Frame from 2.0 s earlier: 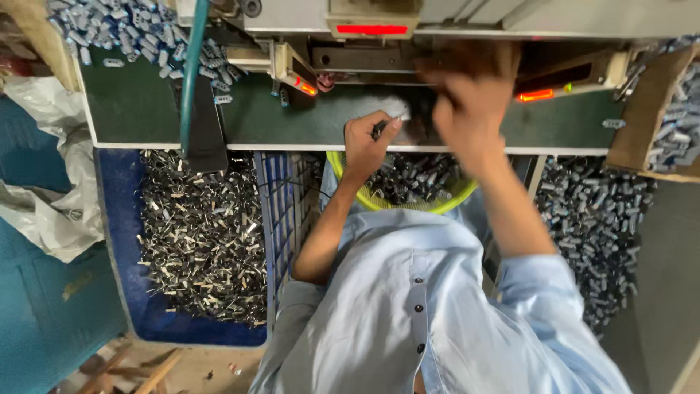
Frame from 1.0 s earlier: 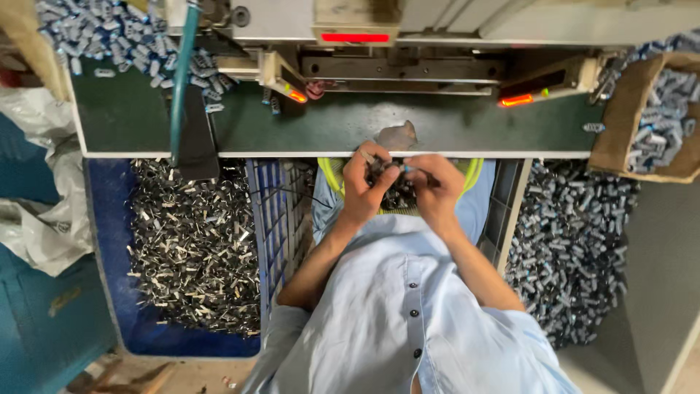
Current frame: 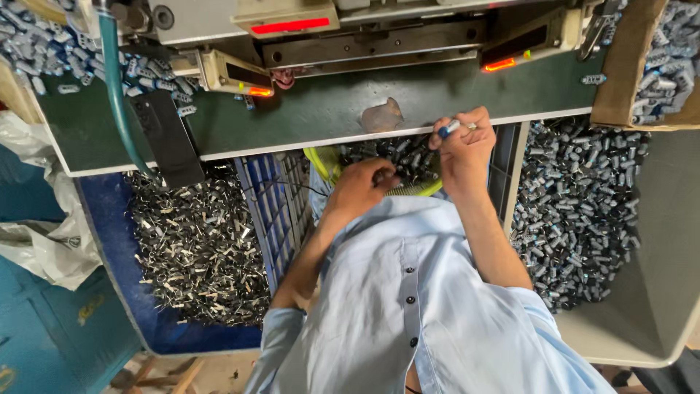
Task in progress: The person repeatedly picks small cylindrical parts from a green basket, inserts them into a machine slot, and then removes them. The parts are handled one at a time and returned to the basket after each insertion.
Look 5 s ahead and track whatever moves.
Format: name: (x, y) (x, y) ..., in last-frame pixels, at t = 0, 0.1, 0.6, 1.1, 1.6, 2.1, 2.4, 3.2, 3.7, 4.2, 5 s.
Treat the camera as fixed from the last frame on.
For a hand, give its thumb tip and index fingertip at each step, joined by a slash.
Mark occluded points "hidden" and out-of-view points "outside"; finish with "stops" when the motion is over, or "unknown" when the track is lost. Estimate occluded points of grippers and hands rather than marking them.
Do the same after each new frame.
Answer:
small blue-grey cylindrical part: (448, 128) (453, 127) (429, 128) hidden hidden hidden hidden hidden hidden hidden hidden
bunch of small black metal clips: hidden hidden hidden hidden hidden hidden hidden (330, 109) (330, 114) (339, 153) hidden
left hand: (397, 179)/(391, 169) (398, 173)/(392, 163) (424, 153)/(412, 148) (408, 160)/(412, 154) (352, 151)/(355, 142) (373, 152)/(373, 147) (355, 175)/(358, 169) (347, 97)/(326, 115) (346, 104)/(329, 115) (348, 141)/(366, 148) (357, 183)/(359, 173)
right hand: (446, 126)/(461, 119) (449, 129)/(468, 121) (425, 129)/(447, 123) (384, 18)/(373, 6) (373, 131)/(373, 123) (385, 149)/(395, 135) (395, 145)/(412, 138) (392, 15)/(381, 2) (398, 70)/(379, 62) (375, 147)/(381, 125) (390, 139)/(399, 135)

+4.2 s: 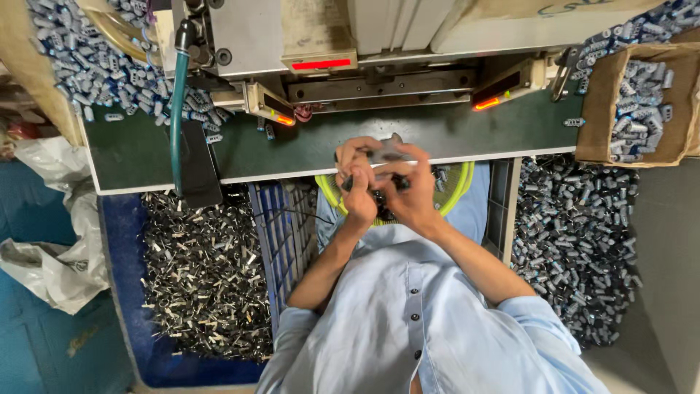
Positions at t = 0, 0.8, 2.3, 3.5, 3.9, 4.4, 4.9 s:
small blue-grey cylindrical part: hidden hidden hidden (396, 177) (432, 157) (421, 117) hidden
bunch of small black metal clips: (349, 182) hidden hidden (366, 197) (333, 190) (345, 159) (347, 157)
left hand: (358, 171)/(374, 179) (365, 210)/(367, 199) (392, 216)/(409, 211) (390, 187)/(380, 188) (367, 185)/(348, 186) (372, 150)/(351, 166) (373, 151)/(351, 164)
right hand: (382, 180)/(388, 159) (395, 173)/(403, 170) (410, 193)/(405, 185) (398, 178)/(415, 174) (423, 163)/(440, 155) (419, 122)/(438, 105) (404, 93)/(394, 93)

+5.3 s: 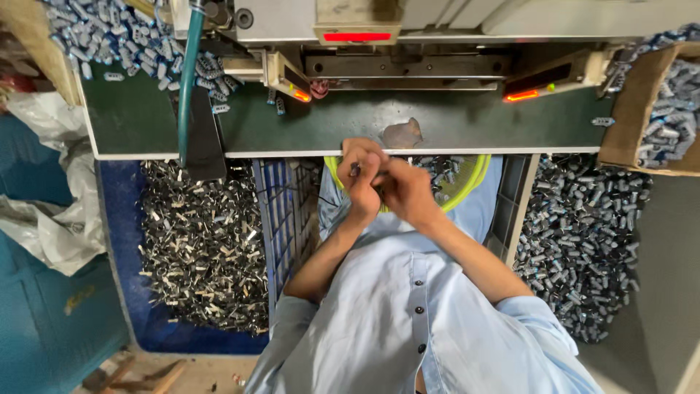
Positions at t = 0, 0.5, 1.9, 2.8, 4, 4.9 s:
green plastic basket: (407, 175) (407, 175) (407, 175) (407, 175) (407, 175) (390, 177)
small blue-grey cylindrical part: hidden (395, 161) (405, 176) (426, 166) hidden hidden
bunch of small black metal clips: (355, 169) (368, 179) (382, 179) hidden hidden hidden
left hand: (372, 159)/(376, 168) (389, 169)/(384, 162) (402, 183)/(387, 184) (396, 191)/(388, 176) (400, 188)/(397, 178) (344, 219)/(349, 207)
right hand: (386, 176)/(375, 161) (396, 166)/(404, 151) (406, 175)/(422, 174) (426, 171)/(428, 160) (427, 76)/(431, 62) (455, 186)/(481, 171)

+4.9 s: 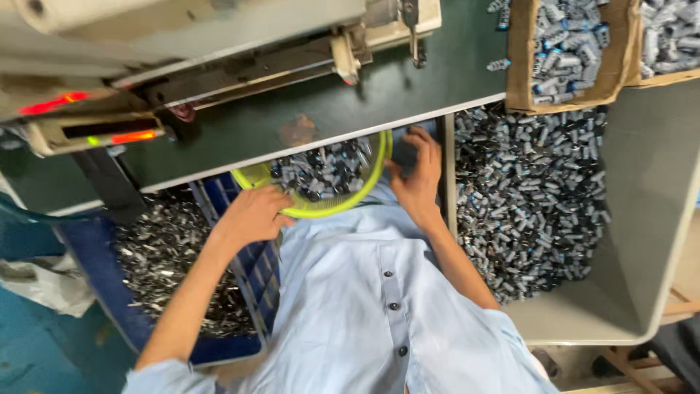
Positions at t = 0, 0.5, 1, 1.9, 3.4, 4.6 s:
small blue-grey cylindrical part: hidden hidden (347, 176) (352, 158) hidden hidden
left hand: (291, 216)/(294, 204) (344, 174)/(348, 165) (331, 186)/(326, 177) (258, 212)/(270, 200) (305, 218)/(306, 208) (306, 190)/(300, 184)
right hand: (387, 159)/(404, 138) (372, 186)/(389, 162) (353, 174)/(363, 163) (342, 159)/(349, 147) (364, 162)/(377, 152) (322, 79)/(304, 65)

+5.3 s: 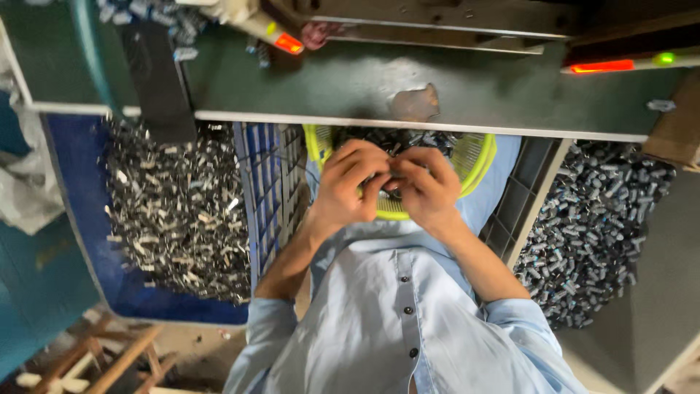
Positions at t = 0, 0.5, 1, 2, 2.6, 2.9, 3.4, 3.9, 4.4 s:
small blue-grey cylindrical part: hidden hidden hidden (413, 183) (420, 183) (431, 142) hidden hidden hidden
left hand: (383, 172)/(380, 167) (285, 202)/(301, 194) (344, 168)/(350, 169) (403, 186)/(405, 171) (403, 191)/(402, 183) (383, 177)/(381, 168) (361, 166)/(362, 159) (339, 183)/(357, 179) (371, 184)/(377, 178)
right hand: (397, 177)/(401, 166) (460, 120)/(495, 120) (465, 10)/(464, 17) (425, 185)/(425, 186) (417, 183)/(447, 179) (429, 144)/(456, 135) outside (389, 175)/(395, 165) (395, 174)/(409, 163)

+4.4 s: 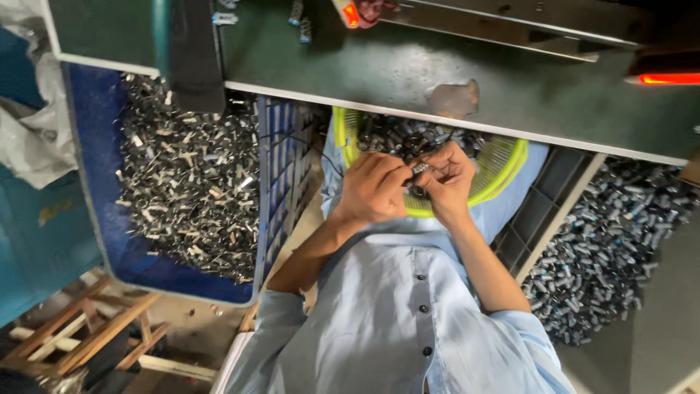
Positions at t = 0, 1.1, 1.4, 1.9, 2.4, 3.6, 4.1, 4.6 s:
left hand: (397, 177)/(405, 172) (346, 174)/(354, 168) (376, 175)/(385, 165) (406, 170)/(412, 158) (417, 175)/(413, 156) (397, 166)/(395, 158) (392, 178)/(395, 186) (395, 180)/(396, 178)
right hand: (419, 171)/(435, 161) (541, 49)/(535, 49) (443, 173)/(439, 169) (454, 168)/(450, 163) (437, 186)/(429, 174) (462, 148)/(482, 146) unknown

